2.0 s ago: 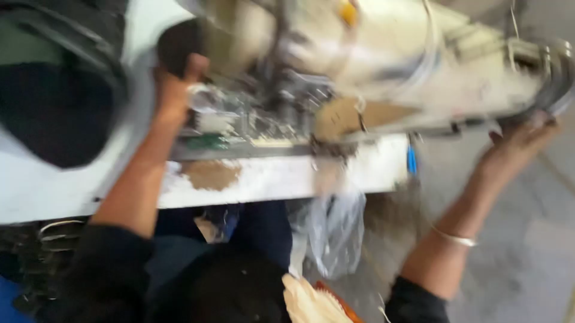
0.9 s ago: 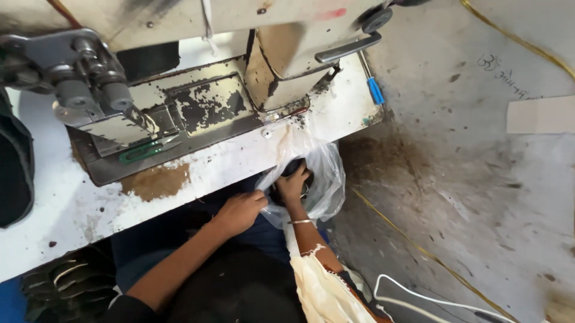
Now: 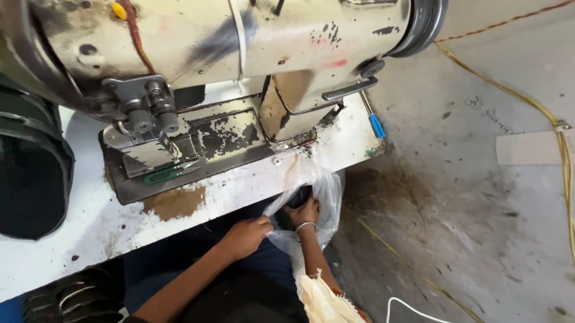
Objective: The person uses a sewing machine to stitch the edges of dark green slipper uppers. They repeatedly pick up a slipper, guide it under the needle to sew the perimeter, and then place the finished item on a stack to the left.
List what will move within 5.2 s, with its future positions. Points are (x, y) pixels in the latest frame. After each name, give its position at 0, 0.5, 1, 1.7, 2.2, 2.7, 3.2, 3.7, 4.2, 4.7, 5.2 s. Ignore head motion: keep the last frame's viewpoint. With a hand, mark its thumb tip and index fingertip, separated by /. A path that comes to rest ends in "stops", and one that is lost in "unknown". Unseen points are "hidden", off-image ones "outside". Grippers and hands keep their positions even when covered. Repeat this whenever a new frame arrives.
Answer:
clear plastic bag: (307, 208) (300, 209) (295, 216) (304, 213) (300, 208) (296, 211) (297, 207) (299, 237) (300, 224) stops
bunch of green and black shoe tongues: (298, 197) (295, 199) (324, 228) (230, 134) (215, 133) stops
bunch of green and black shoe tongues: hidden hidden hidden hidden hidden hidden (300, 206) (296, 205) (229, 154) (227, 153) (235, 148)
left hand: (263, 236)/(270, 232) (262, 239)/(268, 235) (257, 236)/(265, 227) (249, 239)/(259, 230) (253, 242)/(262, 237) (252, 239)/(258, 236) (254, 235)/(260, 231) (260, 234)/(264, 225) (235, 201)/(228, 179) (241, 185)/(237, 162) (242, 196)/(236, 175)
right hand: (284, 209)/(314, 189) (278, 206)/(308, 184) (321, 220)/(323, 199) (267, 155)/(275, 141) (296, 202)/(309, 197) (302, 174)/(299, 169) (303, 195)/(307, 197) (310, 214)/(323, 179) (250, 135)/(271, 119) (260, 128)/(268, 119) (277, 165)/(279, 149)

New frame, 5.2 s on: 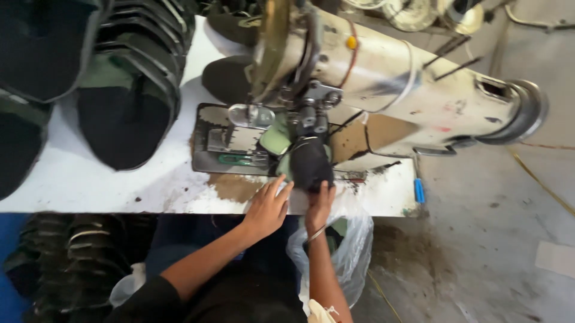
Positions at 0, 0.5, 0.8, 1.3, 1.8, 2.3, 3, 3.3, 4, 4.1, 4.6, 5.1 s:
black padded shoe tongue: (311, 167) (331, 191) (302, 205) (291, 212) (291, 206) (261, 209) (252, 208) (250, 207) (282, 186) (285, 173) (287, 141) (274, 132)
dark green shoe upper: (16, 144) (16, 144) outside (20, 175) (208, 200) (215, 202) (221, 203) (220, 202) (248, 166) (252, 155) (252, 127) (244, 124)
left hand: (285, 204)/(289, 184) (108, 186)/(73, 176) (44, 174)/outside outside (158, 207)/(157, 195) (183, 205)/(203, 196) (193, 212)/(209, 202) (196, 212)/(207, 200) (221, 178)/(230, 167) (228, 165)/(235, 158) (233, 121)/(238, 112) (247, 145)/(243, 136)
right hand: (318, 191)/(326, 178) (347, 204)/(339, 192) (317, 211)/(311, 198) (305, 215)/(302, 200) (301, 207)/(299, 196) (272, 211)/(266, 204) (262, 207)/(256, 196) (258, 206)/(252, 197) (310, 176)/(296, 167) (314, 162)/(299, 157) (332, 127)/(315, 121) (349, 149)/(360, 140)

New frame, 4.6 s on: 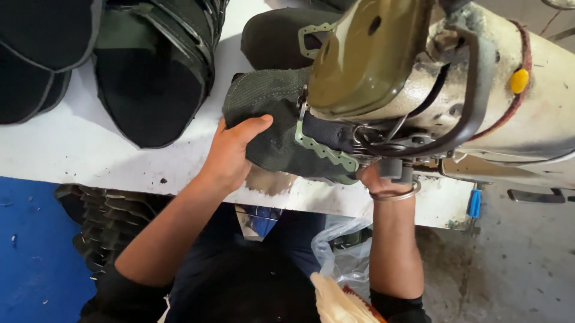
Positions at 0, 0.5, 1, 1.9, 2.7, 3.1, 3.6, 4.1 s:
black padded shoe tongue: (331, 134) (317, 133) (317, 130) hidden hidden hidden hidden hidden
dark green shoe upper: (289, 124) (279, 127) (281, 130) (283, 126) (289, 114) (266, 70) (258, 56) (258, 50)
dark green shoe upper: hidden hidden hidden hidden hidden hidden (125, 100) (145, 83)
left hand: (266, 119)/(273, 102) (280, 147)/(276, 133) (282, 147)/(282, 135) (284, 132)/(278, 111) (281, 112)/(280, 95) (275, 79)/(277, 80) (253, 56)/(247, 52) (188, 140)/(138, 115)
right hand: (396, 127)/(373, 112) (416, 169)/(434, 157) (479, 199)/(476, 207) (499, 193)/(494, 206) outside outside outside (346, 183)/(384, 173)

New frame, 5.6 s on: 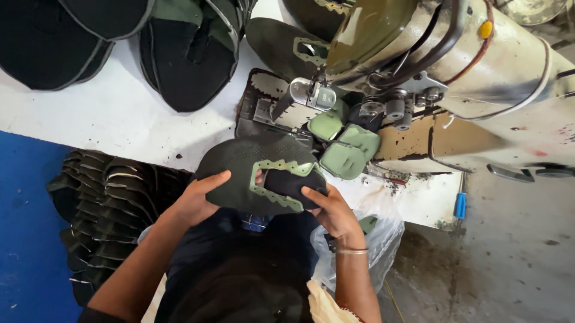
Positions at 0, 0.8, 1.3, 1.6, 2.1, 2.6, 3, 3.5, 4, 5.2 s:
black padded shoe tongue: (295, 186) (290, 185) (292, 188) (306, 185) (344, 120) (344, 109) (335, 101) (341, 97) (345, 98) hidden
dark green shoe upper: (256, 174) (262, 176) (266, 178) (278, 171) (308, 115) (306, 105) (305, 101) (307, 99) (311, 99) (319, 89)
left hand: (227, 173)/(246, 168) (237, 180)/(253, 175) (242, 179)/(251, 167) (254, 173)/(260, 162) (300, 98)/(303, 88) (291, 88)/(294, 78) (301, 115)/(300, 100) (305, 114)/(305, 107) (308, 109)/(306, 94) (305, 79)/(309, 75)
right hand: (305, 189)/(299, 182) (300, 186)/(291, 177) (304, 182)/(293, 176) (328, 178)/(310, 178) (382, 123)/(358, 118) (383, 108)/(355, 99) (397, 140)/(402, 130) (439, 162)/(466, 170) (470, 153)/(503, 165) outside

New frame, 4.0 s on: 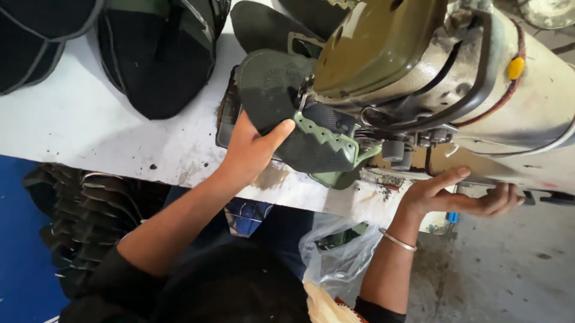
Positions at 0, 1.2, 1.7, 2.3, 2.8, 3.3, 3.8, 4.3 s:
dark green shoe upper: (293, 110) (303, 100) (291, 39) (291, 45) stops
black padded shoe tongue: hidden hidden hidden (343, 183) (331, 189) (326, 223) (320, 240) (296, 218)
dark green shoe upper: hidden (152, 63) (152, 63) (152, 63) (152, 63) (157, 59) (168, 164) (237, 192)
left hand: (290, 124)/(287, 106) (285, 89)/(290, 82) (299, 46)/(305, 54) (241, 112)/(242, 88) (214, 185)/(190, 147) (199, 126)/(141, 80) (136, 201)/(134, 182) (194, 192)/(203, 174)
right hand: (470, 169)/(507, 184) outside outside (442, 193)/(446, 193) (349, 183)/(367, 174) (356, 204)/(363, 197) (346, 215)/(342, 196) (301, 202)/(298, 191)

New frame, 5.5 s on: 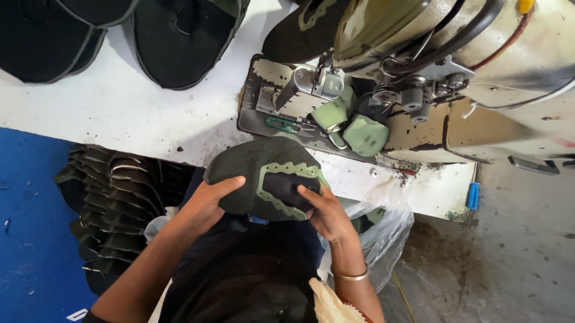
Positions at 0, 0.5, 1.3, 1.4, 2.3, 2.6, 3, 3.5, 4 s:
black padded shoe tongue: (289, 189) (332, 153) (343, 103) (345, 94) (338, 88) (343, 82) (347, 77) (349, 72) hidden
dark green shoe upper: (262, 178) (299, 143) (305, 98) (304, 93) (303, 87) (308, 86) (315, 83) (312, 75) (323, 68)
left hand: (241, 182)/(250, 168) (271, 148)/(274, 129) (297, 89)/(298, 74) (303, 107)/(299, 84) (298, 111)/(298, 106) (302, 102)/(301, 96) (307, 86)/(304, 63) (306, 89)/(303, 77) (312, 59)/(313, 52)
right hand: (301, 188)/(293, 173) (362, 161)/(346, 149) (386, 119)/(372, 115) (391, 120)/(373, 116) (464, 157)/(466, 168) (503, 150)/(508, 164) (508, 152)/(506, 165) (499, 162)/(502, 172) outside

